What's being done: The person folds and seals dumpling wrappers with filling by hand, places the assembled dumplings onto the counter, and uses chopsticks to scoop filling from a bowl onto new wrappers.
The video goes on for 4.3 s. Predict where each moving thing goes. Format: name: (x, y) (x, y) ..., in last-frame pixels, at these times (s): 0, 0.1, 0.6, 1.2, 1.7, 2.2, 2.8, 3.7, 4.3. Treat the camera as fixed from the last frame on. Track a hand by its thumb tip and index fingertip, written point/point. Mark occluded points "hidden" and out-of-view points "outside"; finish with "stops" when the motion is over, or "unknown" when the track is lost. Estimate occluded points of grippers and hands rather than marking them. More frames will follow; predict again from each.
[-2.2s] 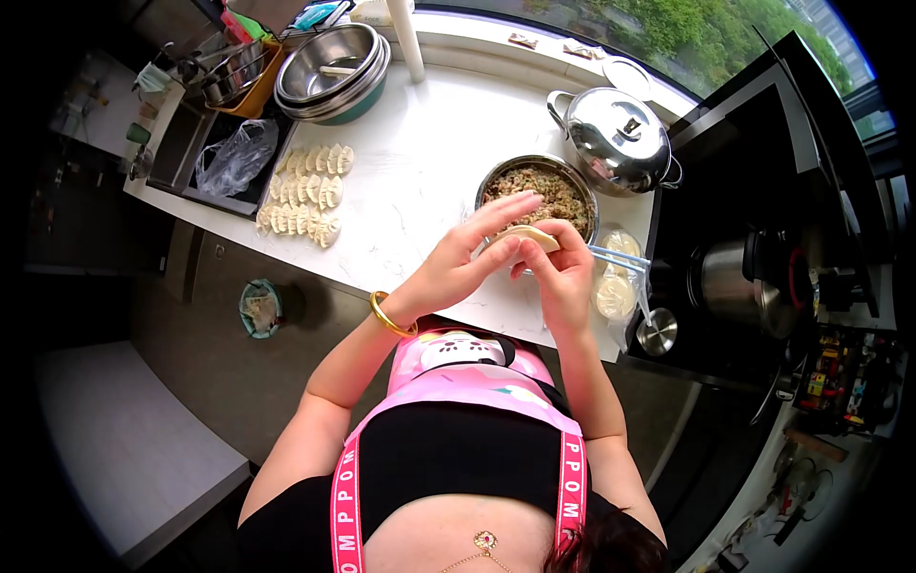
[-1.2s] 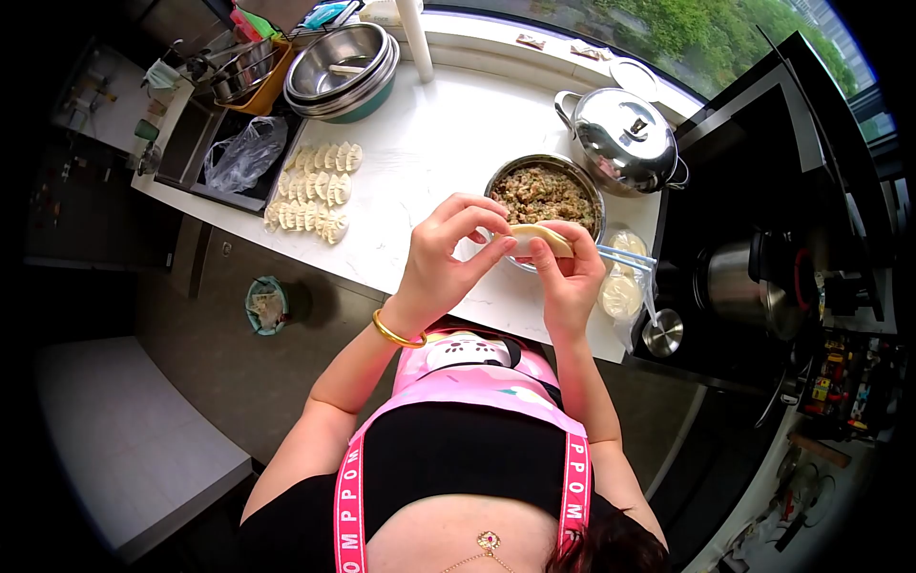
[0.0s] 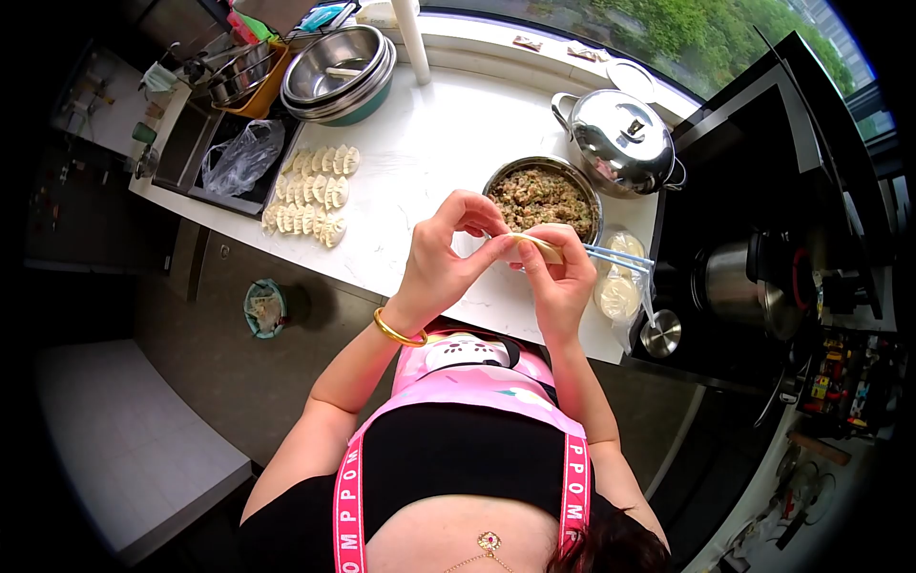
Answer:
pale filled dumpling: (535, 248) (536, 247) (525, 246) (522, 246) (524, 251) (526, 252) (526, 254) (517, 266) (524, 263)
left hand: (510, 238)/(497, 219) (509, 238)/(493, 210) (508, 238)/(489, 202) (512, 235)/(509, 230) (515, 240)/(514, 235) (523, 244)/(518, 240) (517, 245)/(514, 239) (507, 259)/(509, 238) (494, 262)/(495, 255)
right hand: (520, 248)/(527, 236) (519, 246)/(524, 237) (521, 243)/(524, 240) (532, 242)/(533, 237) (537, 244)/(541, 246) (539, 247)/(546, 235) (543, 245)/(548, 242) (537, 260)/(535, 254) (542, 261)/(540, 254)

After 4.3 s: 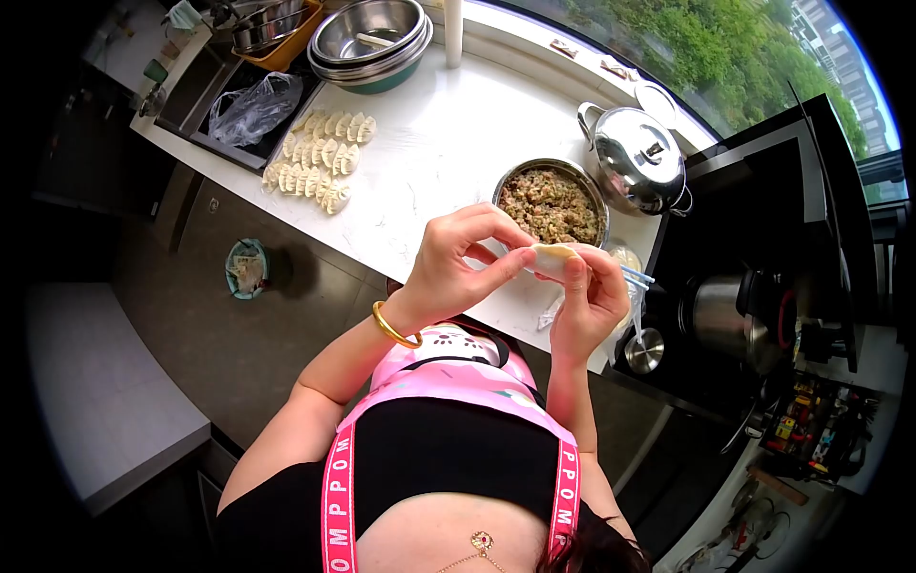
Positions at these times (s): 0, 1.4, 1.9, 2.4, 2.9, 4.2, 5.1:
pale filled dumpling: (552, 259) (553, 261) (549, 256) (545, 253) (546, 254) (527, 252) (526, 254)
left hand: (524, 254)/(526, 246) (544, 249)/(542, 243) (520, 239)/(523, 231) (522, 240)/(521, 237) (509, 251)/(511, 247) (513, 235)/(529, 234) (519, 246)/(521, 237)
right hand: (571, 260)/(568, 253) (564, 259)/(565, 253) (576, 259)/(573, 250) (571, 257)/(570, 249) (571, 255)/(571, 248) (546, 257)/(551, 252) (540, 255)/(556, 248)

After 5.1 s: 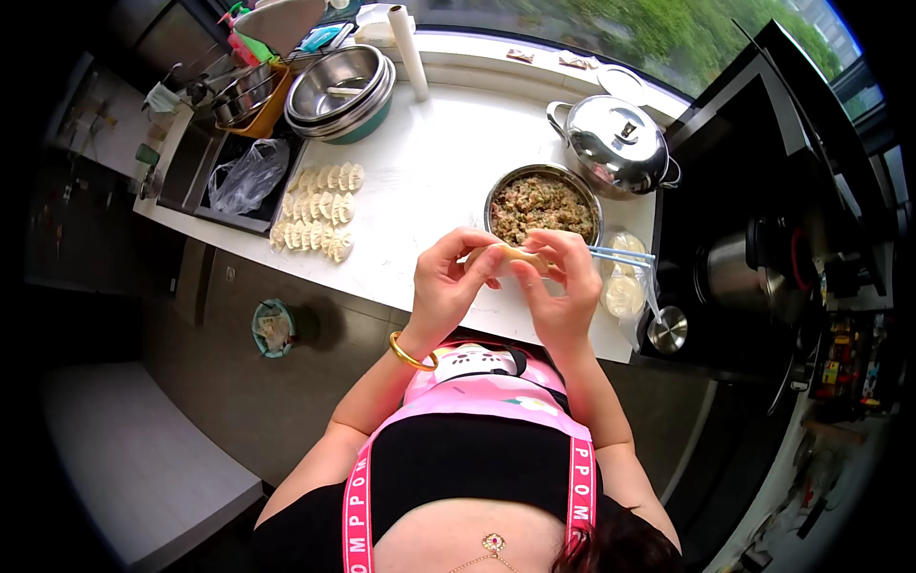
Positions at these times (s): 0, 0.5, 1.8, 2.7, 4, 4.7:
left hand: (497, 252)/(499, 244) (484, 250)/(486, 244) (468, 249)/(473, 242) (484, 247)/(488, 241) (485, 247)/(480, 241) (487, 247)/(494, 238)
right hand: (519, 256)/(531, 246) (516, 255)/(522, 252) (517, 261)/(520, 258) (528, 255)/(530, 254) (506, 247)/(513, 244) (499, 250)/(517, 223)

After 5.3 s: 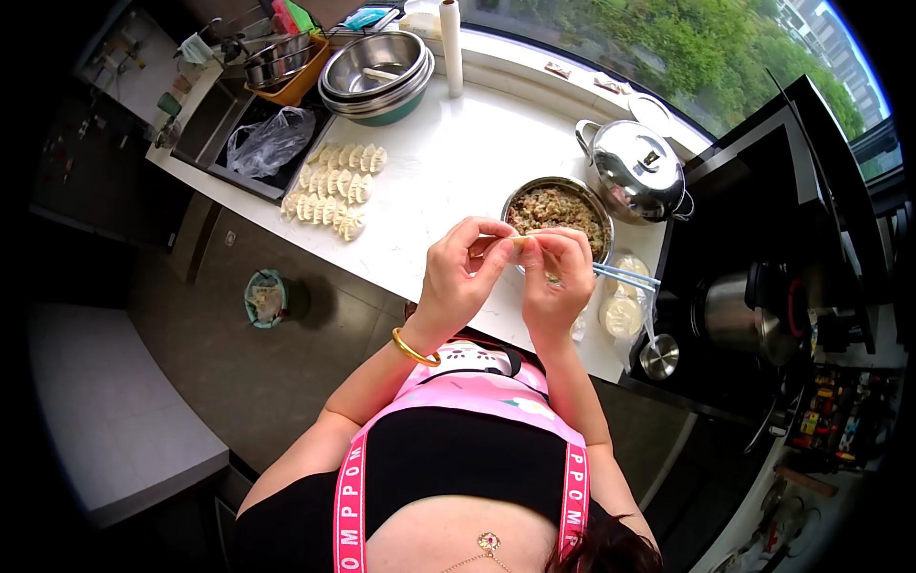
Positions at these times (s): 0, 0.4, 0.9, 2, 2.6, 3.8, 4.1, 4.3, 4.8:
right hand: (526, 241)/(534, 239) (527, 241)/(533, 234) (511, 250)/(527, 242) (516, 246)/(520, 237) (514, 244)/(523, 239) (517, 245)/(525, 239) (513, 249)/(523, 242) (509, 255)/(520, 246) (511, 250)/(518, 230)

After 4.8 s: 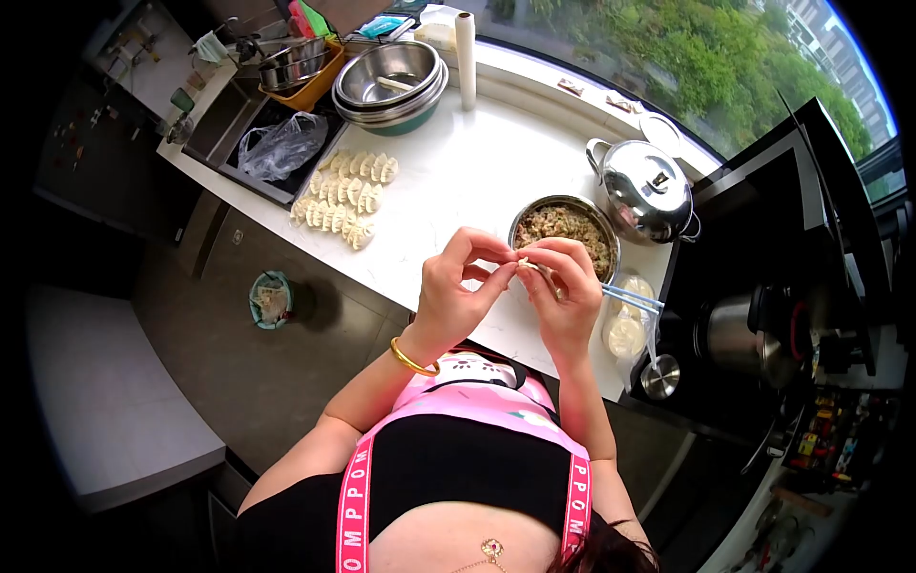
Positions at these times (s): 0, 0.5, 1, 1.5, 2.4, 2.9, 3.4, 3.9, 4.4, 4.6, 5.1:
pale filled dumpling: (535, 272) (535, 270) (529, 269) (509, 268) (518, 271) (518, 277) (508, 272) (516, 262) (526, 264) stops
left hand: (511, 265)/(503, 247) (521, 302)/(519, 253) (524, 288)/(520, 242) (502, 269)/(513, 246) (510, 267)/(506, 262) (504, 272)/(514, 263) (512, 278)/(504, 246) (509, 263)/(518, 240) (516, 259)/(520, 251) (516, 265)/(521, 256) (517, 274)/(514, 265)
right hand: (519, 272)/(526, 253) (521, 271)/(526, 265) (520, 272)/(521, 257) (524, 280)/(535, 253) (522, 278)/(531, 275) (518, 278)/(526, 272) (523, 268)/(529, 267) (536, 273)/(553, 253) (524, 277)/(537, 268) (533, 264)/(543, 258) (533, 263)/(539, 265)

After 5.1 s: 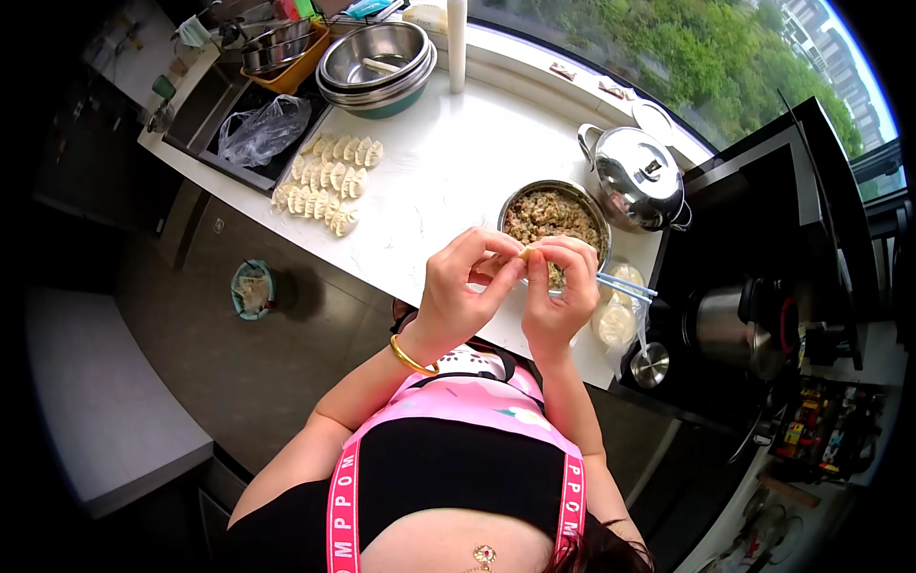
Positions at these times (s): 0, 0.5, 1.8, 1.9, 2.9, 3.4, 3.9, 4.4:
pale filled dumpling: (522, 259) (510, 259) (433, 208) (411, 197) (333, 164) (338, 194) (377, 170) hidden
left hand: (513, 263)/(511, 253) (513, 262)/(510, 243) (433, 202)/(439, 199) (403, 187)/(408, 187) (319, 166)/(319, 169) (343, 198)/(345, 178) (385, 175)/(375, 166) (405, 164)/(385, 146)
right hand: (531, 251)/(538, 253) (525, 255)/(528, 249) (452, 202)/(454, 193) (433, 185)/(432, 179) (345, 154)/(345, 150) (351, 183)/(348, 182) (411, 220)/(414, 215) (474, 274)/(479, 274)

